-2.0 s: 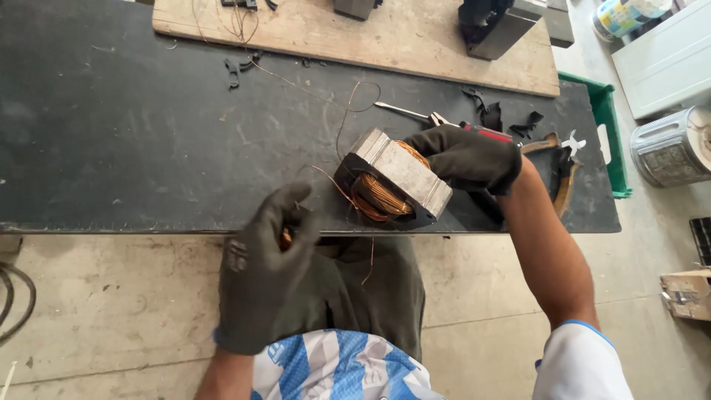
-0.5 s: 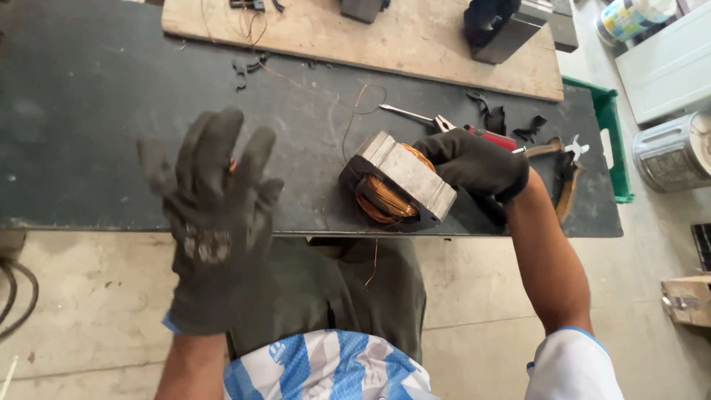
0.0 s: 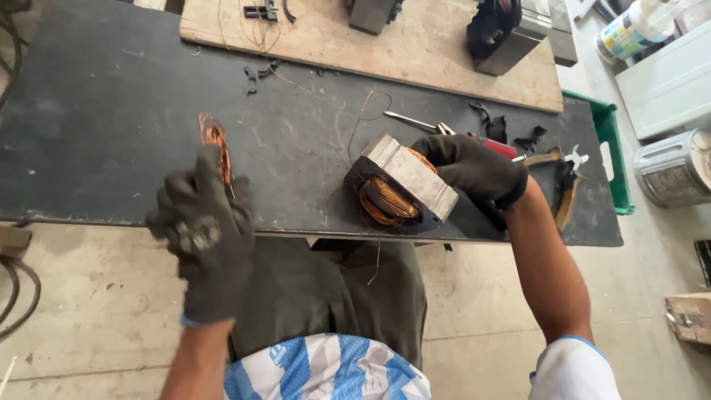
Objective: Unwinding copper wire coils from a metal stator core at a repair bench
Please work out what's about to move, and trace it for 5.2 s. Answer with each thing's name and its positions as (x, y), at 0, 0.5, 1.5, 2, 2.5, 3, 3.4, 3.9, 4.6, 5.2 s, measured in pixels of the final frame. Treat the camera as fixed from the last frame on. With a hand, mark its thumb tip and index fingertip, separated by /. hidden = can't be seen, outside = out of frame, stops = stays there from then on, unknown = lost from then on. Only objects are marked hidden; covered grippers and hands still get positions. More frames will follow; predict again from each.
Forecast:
coiled copper wire bundle: (217, 151) (255, 123) stops
left hand: (241, 179)/(213, 149) (247, 245)/(248, 295) (362, 208)/(349, 200) (361, 195)/(362, 192) (385, 213)/(388, 240) (400, 240)/(381, 213) (360, 205)/(350, 193) (375, 200)/(369, 179) (404, 231)/(389, 216) (386, 219)/(375, 210)
right hand: (414, 178)/(400, 171) (483, 201)/(440, 163) (422, 177)/(396, 161) (407, 177)/(385, 169) (413, 162)/(405, 158) (408, 161)/(401, 160) (414, 172)/(403, 167) (406, 165)/(393, 161) (418, 170)/(416, 166) (413, 168)/(398, 159)

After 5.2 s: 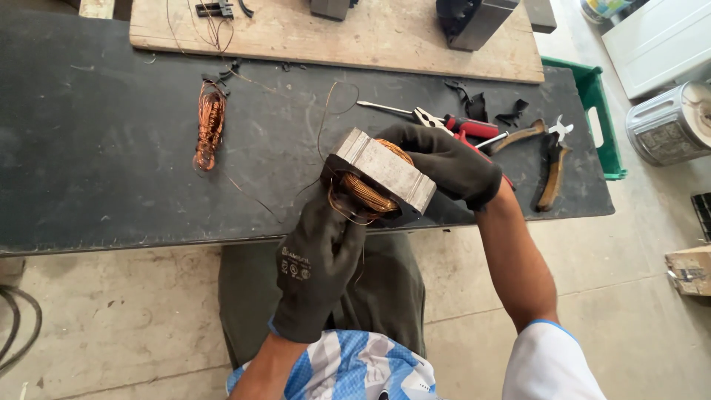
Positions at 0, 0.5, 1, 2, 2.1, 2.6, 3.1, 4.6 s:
left hand: (362, 214)/(350, 206) (342, 207)/(340, 192) (375, 235)/(372, 216) (374, 231)/(366, 223) (373, 231)/(360, 218) (366, 216)/(351, 201) (350, 221)/(352, 212) (350, 217)/(362, 233)
right hand: (384, 160)/(368, 151) (385, 156)/(377, 152) (396, 155)/(390, 158) (385, 154)/(372, 145) (387, 147)/(375, 138) (377, 168)/(358, 155) (407, 167)/(362, 149) (372, 158)/(369, 143)

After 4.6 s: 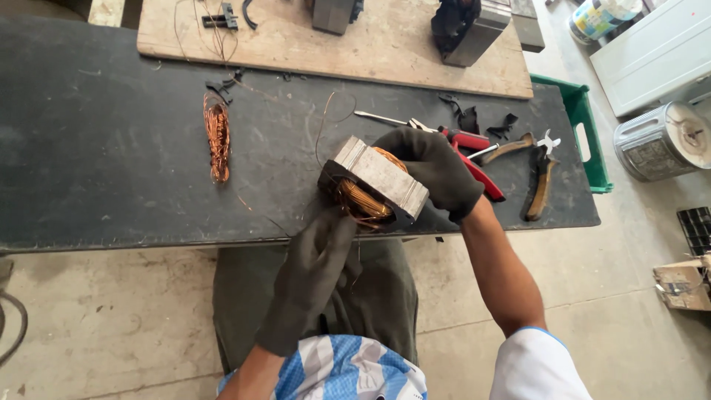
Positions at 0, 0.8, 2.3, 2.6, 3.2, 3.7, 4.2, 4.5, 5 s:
loose copper wire strand: (261, 214) (227, 184) (233, 213) (234, 207) (243, 203) (264, 204) (239, 219) (239, 213) (258, 211)
left hand: (349, 218)/(359, 235) (209, 174)/(209, 171) (325, 197)/(330, 191) (328, 195)/(333, 195) (326, 188)/(331, 198) (347, 219)/(343, 221) (332, 212)/(340, 229) (331, 191)/(335, 193) (341, 212)/(350, 230)
right hand: (370, 163)/(367, 150) (384, 163)/(366, 146) (378, 163)/(361, 163) (378, 163)/(359, 158) (374, 163)/(362, 155) (404, 158)/(400, 161) (381, 169)/(371, 163) (372, 162)/(357, 149) (397, 154)/(389, 157)

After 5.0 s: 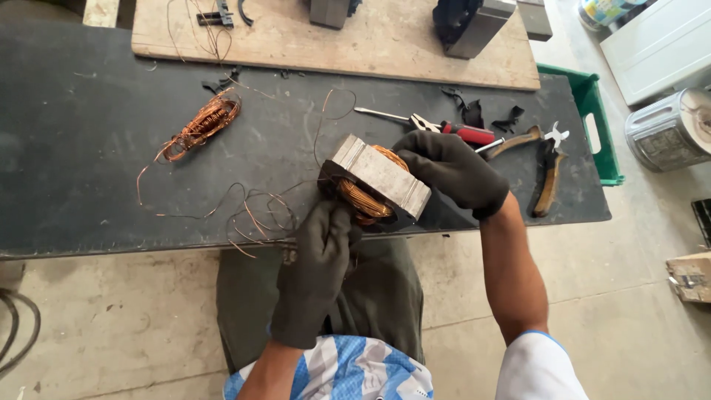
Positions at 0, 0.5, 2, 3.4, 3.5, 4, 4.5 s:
loose copper wire strand: (258, 217) (245, 222) (235, 222) (239, 223) (239, 223) (245, 224) (229, 235)
left hand: (342, 216)/(352, 234) (317, 204)/(331, 222) (328, 208)/(339, 188) (332, 202)/(340, 196) (332, 202)/(339, 193) (349, 209)/(357, 205) (338, 205)/(346, 214)
right hand: (399, 155)/(391, 157) (381, 152)/(367, 153) (378, 161)/(369, 161) (376, 160)/(364, 156) (373, 160)/(359, 145) (385, 162)/(369, 160) (386, 154)/(372, 140)

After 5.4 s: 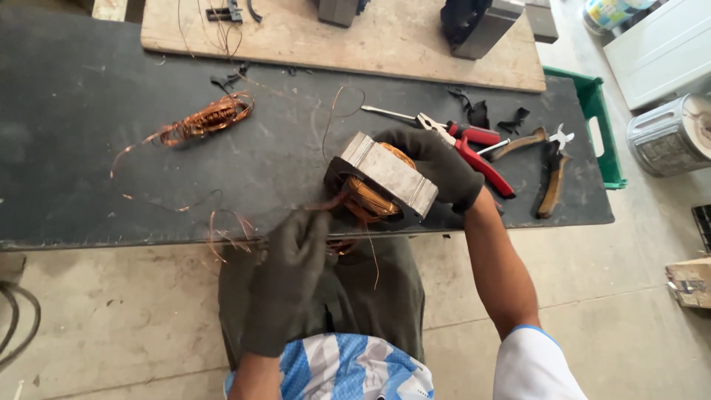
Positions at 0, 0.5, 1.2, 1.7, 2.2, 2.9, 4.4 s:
loose copper wire strand: (237, 231) (256, 240) (212, 153) (242, 231) (242, 231) (214, 234) (217, 236)
left hand: (317, 217)/(325, 223) (280, 240)/(301, 239) (221, 168)/(217, 150) (249, 259)/(211, 228) (382, 267)/(376, 238) (356, 203)/(339, 193) (338, 212)/(350, 218)
right hand: (377, 163)/(366, 149) (376, 170)/(363, 158) (376, 168)/(361, 153) (384, 142)/(385, 148) (398, 167)/(395, 168) (388, 172)/(372, 164) (396, 165)/(386, 164)

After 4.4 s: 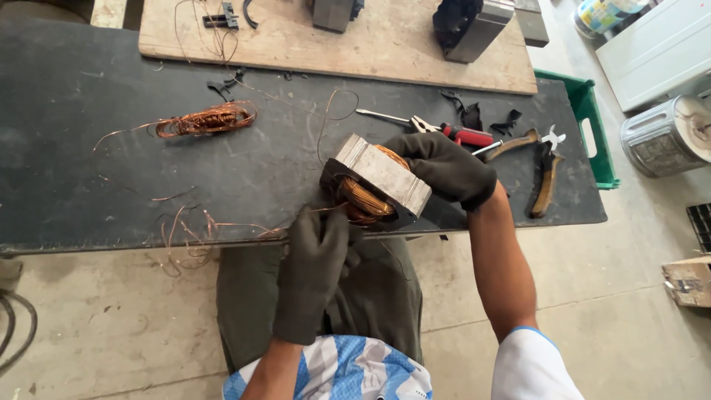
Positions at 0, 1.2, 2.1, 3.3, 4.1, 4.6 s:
left hand: (332, 212)/(344, 219) (350, 200)/(368, 246) (380, 228)/(382, 254) (373, 235)/(367, 227) (352, 224)/(347, 228) (332, 220)/(337, 221)
right hand: (389, 166)/(380, 165) (379, 147)/(372, 141) (383, 157)/(371, 154) (385, 176)/(357, 162) (383, 177)/(368, 158) (385, 164)/(379, 166)

